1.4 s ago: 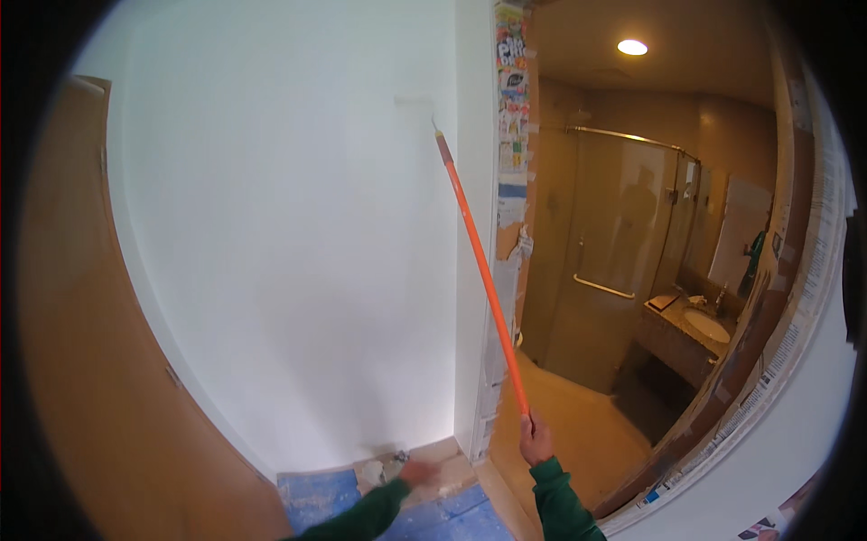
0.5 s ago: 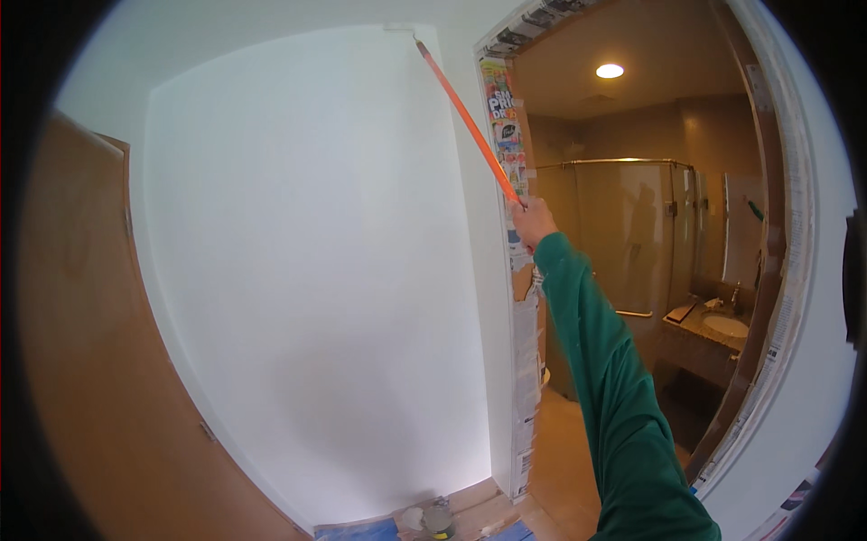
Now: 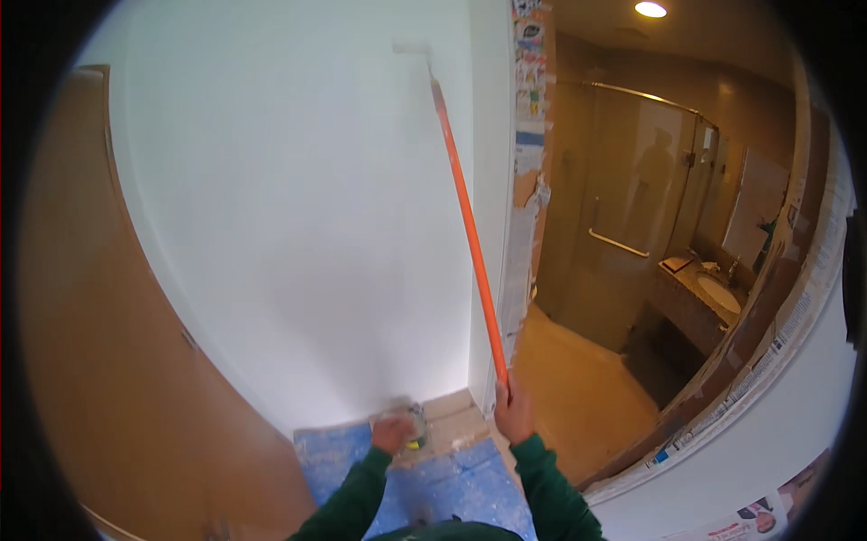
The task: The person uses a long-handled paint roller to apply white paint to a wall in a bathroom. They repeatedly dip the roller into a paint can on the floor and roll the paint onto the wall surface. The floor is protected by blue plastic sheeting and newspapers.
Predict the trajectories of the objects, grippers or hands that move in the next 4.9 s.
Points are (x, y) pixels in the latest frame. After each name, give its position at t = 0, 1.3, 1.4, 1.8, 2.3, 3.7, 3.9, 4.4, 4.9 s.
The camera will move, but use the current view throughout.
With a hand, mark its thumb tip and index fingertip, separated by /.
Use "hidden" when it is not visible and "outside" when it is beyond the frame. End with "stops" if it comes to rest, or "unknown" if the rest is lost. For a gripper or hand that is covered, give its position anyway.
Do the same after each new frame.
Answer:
paint roller with long orange handle: (469, 223) (469, 476) (459, 472) (435, 453) (446, 461) (422, 456) (426, 460) (434, 474) (441, 448)
left hand: (411, 423)/(416, 428) (422, 410)/(425, 390) (387, 389)/(387, 376) (339, 475)/(334, 467) outside (308, 521)/(311, 527) (309, 522)/(311, 528) (328, 504)/(330, 509) (447, 458)/(454, 463)
right hand: (504, 383)/(508, 372) (505, 537)/outside (498, 529)/(506, 533) (456, 494)/(463, 498) (442, 469)/(444, 474) (421, 457)/(419, 463) (423, 461)/(422, 468) (438, 504)/(445, 499) (467, 540)/(461, 535)

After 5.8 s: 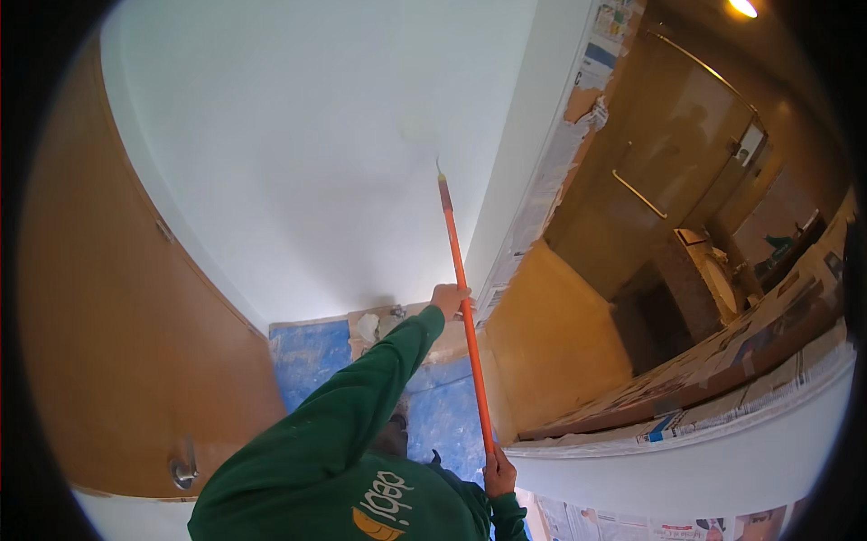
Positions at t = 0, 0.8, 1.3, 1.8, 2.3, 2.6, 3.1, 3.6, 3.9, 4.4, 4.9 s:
paint roller with long orange handle: (467, 311) (442, 349) (431, 341) (443, 351) (460, 324) (469, 269) (464, 317) (447, 354) (440, 346) (444, 343) (476, 331)
left hand: (470, 289)/(471, 293) (428, 368)/(432, 375) (296, 427)/(298, 437) (347, 406)/(348, 413) (341, 446)/(342, 453) (333, 443)/(338, 450) (331, 448)/(333, 454) (327, 444)/(327, 450) (312, 430)/(314, 435) (316, 426)/(317, 432) (459, 360)/(459, 365)
right hand: (491, 455)/(491, 443) (467, 433)/(467, 431) (449, 399)/(448, 403) (468, 436)/(466, 435) (486, 465)/(487, 454) (486, 439)/(487, 426) (491, 457)/(492, 446) (474, 440)/(474, 438) (460, 408)/(459, 412) (472, 412)/(469, 414) (507, 463)/(505, 455)

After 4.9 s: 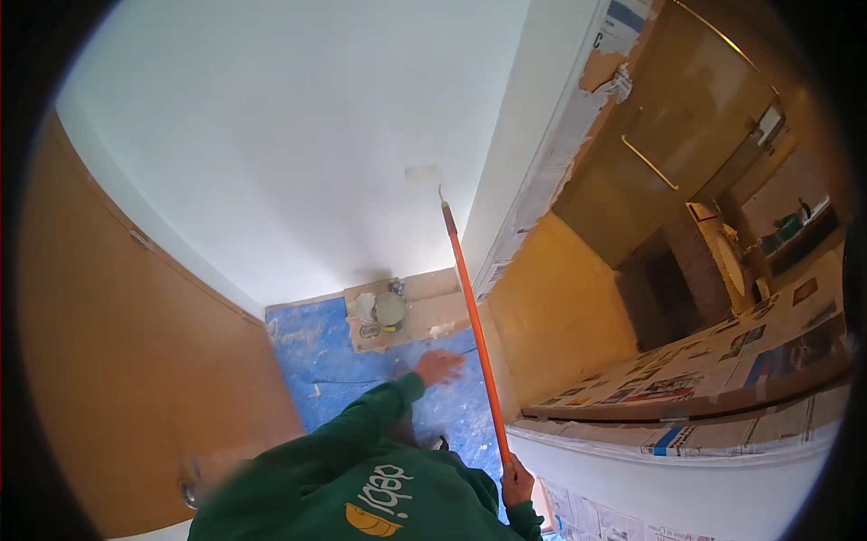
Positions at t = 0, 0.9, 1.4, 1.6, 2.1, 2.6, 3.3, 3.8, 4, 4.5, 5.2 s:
paint roller with long orange handle: (475, 322) (487, 297) (457, 329) (451, 328) (443, 316) (461, 330) (478, 230) (453, 280) (458, 239) (447, 317) (428, 334)
left hand: (458, 358)/(458, 361) (502, 327)/(503, 333) (469, 342)/(471, 346) (463, 344)/(464, 349) (453, 332)/(452, 342) (465, 322)/(465, 331) (480, 241)/(483, 248) (461, 293)/(460, 299) (463, 247)/(464, 254) (450, 324)/(451, 331) (436, 349)/(437, 353)
right hand: (508, 463)/(507, 454) (525, 459)/(525, 449) (498, 430)/(498, 425) (483, 405)/(482, 403) (468, 374)/(466, 376) (501, 463)/(501, 457) (504, 431)/(500, 421) (487, 452)/(488, 440) (485, 430)/(486, 416) (480, 467)/(483, 457) (451, 410)/(451, 409)

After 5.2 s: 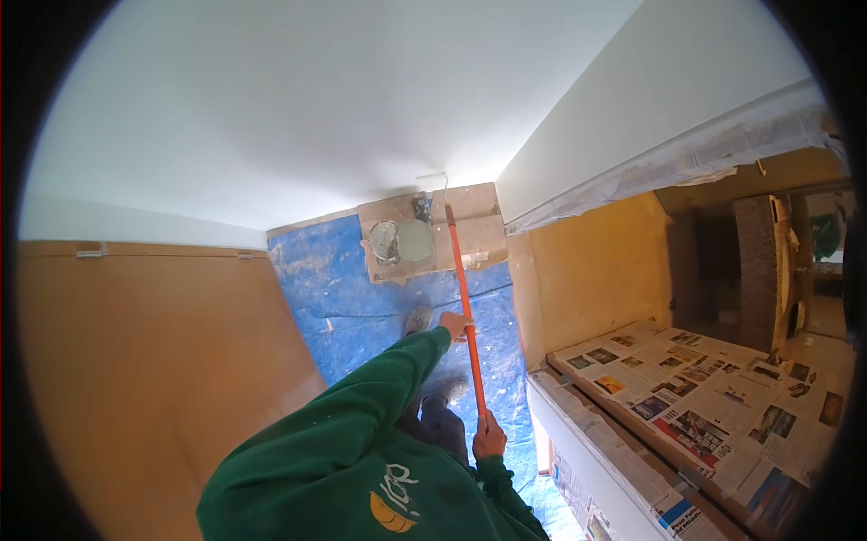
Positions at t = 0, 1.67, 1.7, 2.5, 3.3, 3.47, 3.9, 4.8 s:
paint roller with long orange handle: (466, 306) (552, 328) (556, 322) (551, 304) (540, 310) (523, 317) (492, 304) (542, 327)
left hand: (472, 318)/(473, 322) (559, 354)/(560, 343) (567, 352)/(568, 340) (554, 326)/(545, 321) (545, 326)/(537, 331) (527, 319)/(523, 324) (504, 326)/(500, 330) (539, 310)/(541, 311)
right hand: (484, 417)/(483, 411) (507, 484)/(509, 467) (508, 483)/(512, 466) (524, 462)/(524, 446) (541, 471)/(543, 459) (537, 469)/(539, 459) (514, 421)/(514, 413) (552, 483)/(553, 470)

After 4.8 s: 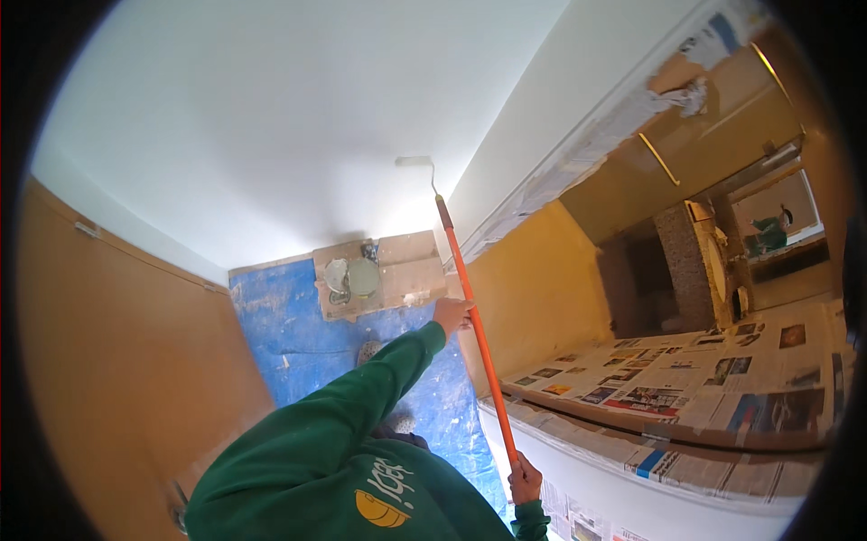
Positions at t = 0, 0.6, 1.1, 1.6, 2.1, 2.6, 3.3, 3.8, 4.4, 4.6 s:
paint roller with long orange handle: (474, 314) (549, 270) (449, 384) (393, 336) (407, 328) (406, 317) (402, 320) (409, 344) (395, 359) (408, 372)
left hand: (470, 300)/(473, 304) (550, 267)/(543, 273) (428, 401)/(428, 402) (258, 426)/(261, 429) (253, 429)/(256, 430) (257, 429)/(261, 432) (259, 430)/(262, 432) (260, 424)/(263, 426) (272, 441)/(275, 443) (280, 441)/(283, 444)
right hand: (515, 462)/(514, 451) (533, 459)/(529, 445) (476, 483)/(478, 479) (424, 403)/(431, 400) (407, 335)/(413, 335) (402, 318)/(406, 319) (397, 321)/(401, 322) (410, 353)/(413, 348) (419, 421)/(422, 422) (429, 436)/(428, 441)

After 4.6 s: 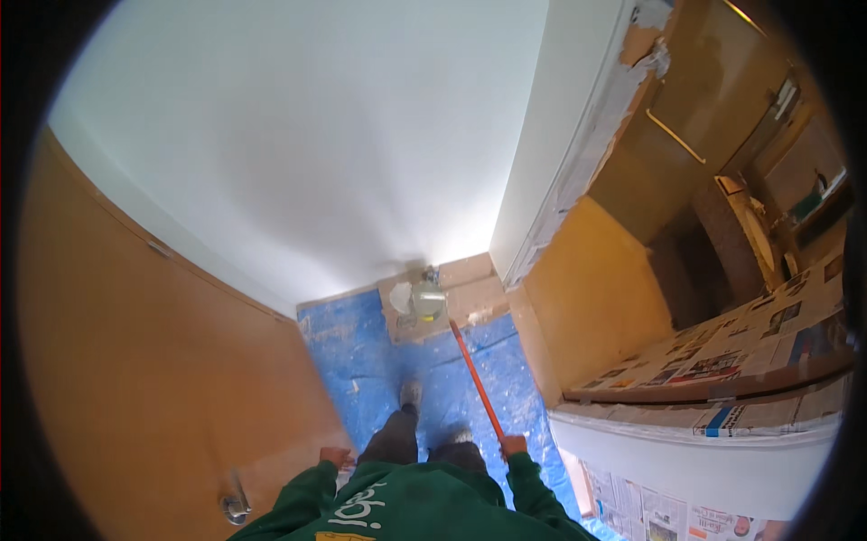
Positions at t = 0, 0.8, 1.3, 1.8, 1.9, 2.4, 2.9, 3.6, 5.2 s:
paint roller with long orange handle: (475, 377) (502, 292) (449, 182) (427, 195) (422, 165) outside hidden hidden (439, 45)
left hand: (349, 451)/(351, 454) (527, 367)/(526, 358) (447, 148)/(462, 148) (431, 176)/(441, 184) (421, 143)/(434, 152) (369, 315)/(370, 305) (345, 360)/(344, 350) (351, 367)/(350, 358) (386, 339)/(390, 332)
right hand: (498, 439)/(498, 444) (543, 465)/(533, 467) (503, 428)/(493, 404) (475, 423)/(468, 403) (472, 403)/(464, 384) (496, 258)/(488, 221) outside (448, 0)/(436, 1) (490, 313)/(474, 289)

